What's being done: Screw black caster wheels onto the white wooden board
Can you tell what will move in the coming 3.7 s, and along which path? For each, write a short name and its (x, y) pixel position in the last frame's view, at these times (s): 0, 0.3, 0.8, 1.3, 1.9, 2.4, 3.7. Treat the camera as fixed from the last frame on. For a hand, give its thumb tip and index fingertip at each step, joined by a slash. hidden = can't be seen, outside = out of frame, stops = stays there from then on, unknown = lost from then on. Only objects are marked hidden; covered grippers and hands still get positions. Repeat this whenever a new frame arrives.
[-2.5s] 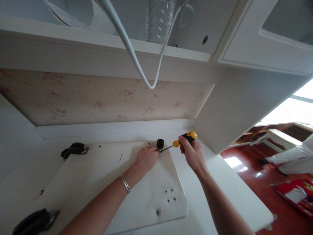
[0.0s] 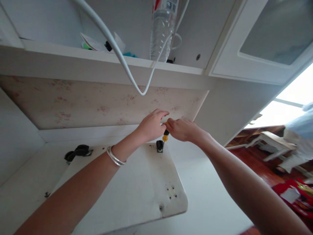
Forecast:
left hand: (163, 125)/(169, 114) (171, 134)/(168, 128) (171, 139)/(169, 134) (169, 139)/(168, 137) (170, 140)/(169, 136) (169, 141)/(168, 136) (169, 140)/(167, 138)

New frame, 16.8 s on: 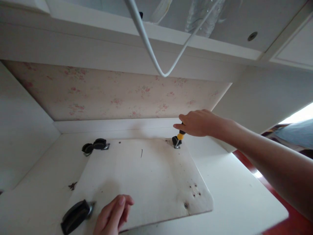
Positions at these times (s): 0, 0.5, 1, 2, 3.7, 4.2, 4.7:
right hand: (176, 127)/(180, 123) (179, 131)/(181, 124) (179, 131)/(181, 123) (181, 128)/(187, 125) (182, 132)/(188, 127) (181, 133)/(188, 128) (175, 130)/(186, 126)

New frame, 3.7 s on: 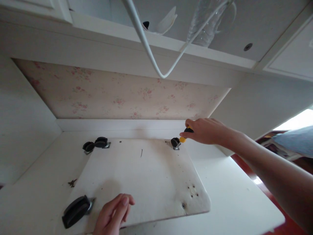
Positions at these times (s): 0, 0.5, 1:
right hand: (182, 133)/(188, 129) (181, 134)/(187, 130) (175, 131)/(186, 128)

